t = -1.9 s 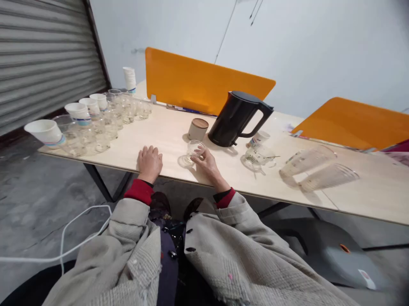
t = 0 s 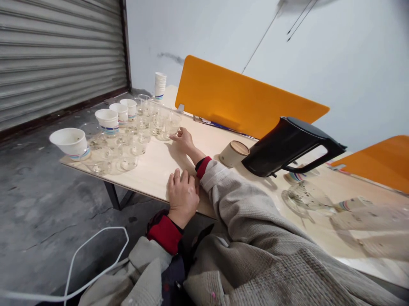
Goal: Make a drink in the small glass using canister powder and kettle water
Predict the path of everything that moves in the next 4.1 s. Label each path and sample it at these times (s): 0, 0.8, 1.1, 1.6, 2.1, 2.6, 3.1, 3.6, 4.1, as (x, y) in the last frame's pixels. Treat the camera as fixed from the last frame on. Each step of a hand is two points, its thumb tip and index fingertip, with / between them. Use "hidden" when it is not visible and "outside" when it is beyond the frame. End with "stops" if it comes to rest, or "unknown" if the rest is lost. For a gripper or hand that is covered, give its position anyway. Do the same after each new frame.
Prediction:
left hand: (194, 185)/(192, 179) (194, 185)/(192, 177) (193, 185)/(191, 177) (194, 184)/(190, 176) (193, 182)/(190, 174) (194, 179)/(189, 171) (196, 177)/(186, 173) stops
right hand: (168, 135)/(175, 129) (171, 141)/(172, 134) (170, 142)/(170, 131) (177, 142)/(179, 132) (218, 183)/(214, 170) (333, 247)/(328, 233) outside (408, 218)/outside (407, 202)/(394, 211)

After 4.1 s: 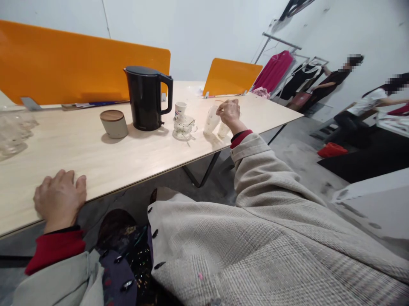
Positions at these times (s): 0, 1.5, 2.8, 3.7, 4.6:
clear plastic cup: (225, 116) (222, 101) (94, 162) stops
beige ceramic canister: (115, 126) (115, 126) (115, 126) (130, 126) (135, 166)
round wooden lid: (112, 116) (112, 116) (112, 116) (127, 115) (132, 158)
left hand: (80, 175)/(76, 179) (82, 176)/(79, 176) (85, 179)/(83, 175) (86, 180)/(82, 174) (136, 178)/(118, 160)
right hand: (213, 105)/(215, 112) (226, 100)/(222, 104) (125, 130)/(122, 122) (121, 121)/(129, 107) (127, 172)/(129, 147)

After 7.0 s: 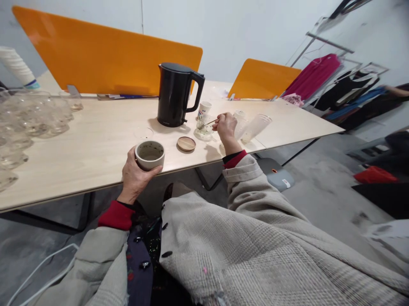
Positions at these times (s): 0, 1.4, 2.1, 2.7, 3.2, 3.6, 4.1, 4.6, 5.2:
beige ceramic canister: (150, 157) (151, 157) (151, 158) (150, 158) (150, 157) (153, 159) (164, 167) (156, 161) (151, 162)
round wooden lid: (186, 144) (186, 144) (186, 144) (186, 144) (186, 144) (186, 144) (186, 144) (183, 142) (151, 155)
small metal spoon: (210, 123) (160, 147) (151, 131) (197, 104) (206, 126) (207, 126) stops
left hand: (159, 166)/(139, 146) (161, 168)/(139, 147) (161, 168)/(140, 147) (160, 168)/(139, 147) (159, 167)/(138, 146) (163, 170)/(142, 148) (174, 179)/(154, 155) (168, 170)/(145, 150) (166, 168)/(146, 147)
right hand: (221, 116)/(217, 116) (174, 132)/(175, 140) (159, 117)/(160, 124) (217, 99)/(210, 106) (215, 116)/(210, 119) (194, 132)/(199, 121) (175, 150)/(179, 129) (175, 145)/(180, 135) (141, 167)/(141, 142)

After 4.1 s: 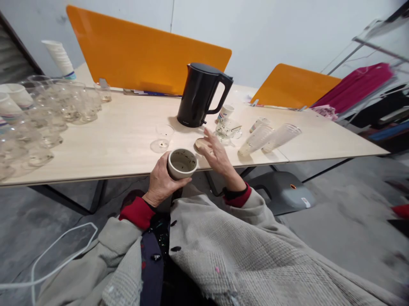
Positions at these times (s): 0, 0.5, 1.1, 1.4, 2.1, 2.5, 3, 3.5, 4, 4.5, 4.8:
beige ceramic canister: (181, 165) (174, 157) (169, 158) (170, 155) (178, 115) (159, 121) (161, 120) stops
round wooden lid: (201, 146) (200, 143) (171, 151) (172, 150) (181, 104) (159, 112) (160, 112) stops
black electric kettle: (199, 95) (199, 95) (199, 95) (199, 95) (199, 95) (199, 95) (199, 95) (199, 95) (197, 97) (201, 109) (209, 120)
left hand: (190, 178)/(173, 152) (183, 169)/(165, 146) (182, 166)/(165, 143) (181, 167)/(165, 142) (152, 155)/(148, 148) stops
right hand: (194, 150)/(199, 129) (192, 145)/(198, 135) (160, 162)/(162, 138) (163, 165)/(163, 139) (172, 111)/(177, 95) (153, 120)/(153, 105) (153, 122)/(156, 106) (219, 78)/(226, 73) (217, 75)/(215, 84) (220, 92)/(215, 101) (243, 92)/(229, 102)

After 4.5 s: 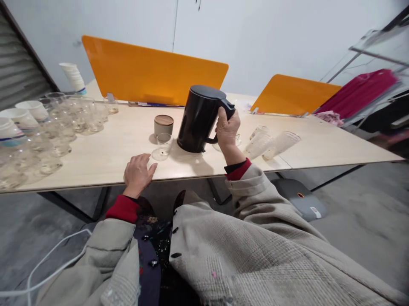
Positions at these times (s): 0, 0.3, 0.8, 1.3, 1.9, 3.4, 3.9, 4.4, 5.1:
black electric kettle: (199, 119) (207, 129) (207, 141) (206, 137) (197, 136) (189, 134) (184, 134) stops
left hand: (154, 163)/(150, 156) (154, 164)/(151, 156) (154, 164)/(152, 159) (155, 165)/(153, 160) (155, 165)/(153, 161) stops
right hand: (216, 104)/(212, 111) (236, 104)/(225, 113) (205, 104)/(221, 106) (188, 104)/(203, 98) (177, 110)/(188, 104) (164, 110)/(176, 106) (162, 109)/(171, 100) (160, 107)/(168, 99) (164, 105)/(171, 98)

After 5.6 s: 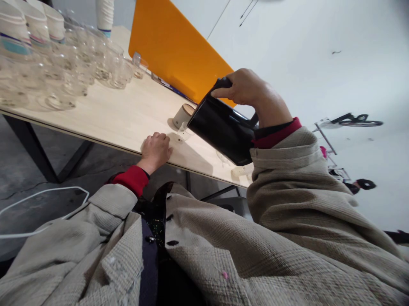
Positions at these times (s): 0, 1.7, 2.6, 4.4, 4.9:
black electric kettle: (222, 128) (226, 126) (224, 121) (242, 141) (239, 137)
left hand: (170, 148)/(169, 144) (174, 151)/(171, 146) (174, 151)/(172, 146) (170, 141)/(163, 137) (173, 141)/(163, 137)
right hand: (213, 96)/(228, 92) (212, 94)/(224, 93) (207, 93)/(221, 89) (279, 133)/(263, 135) (272, 137)/(262, 143)

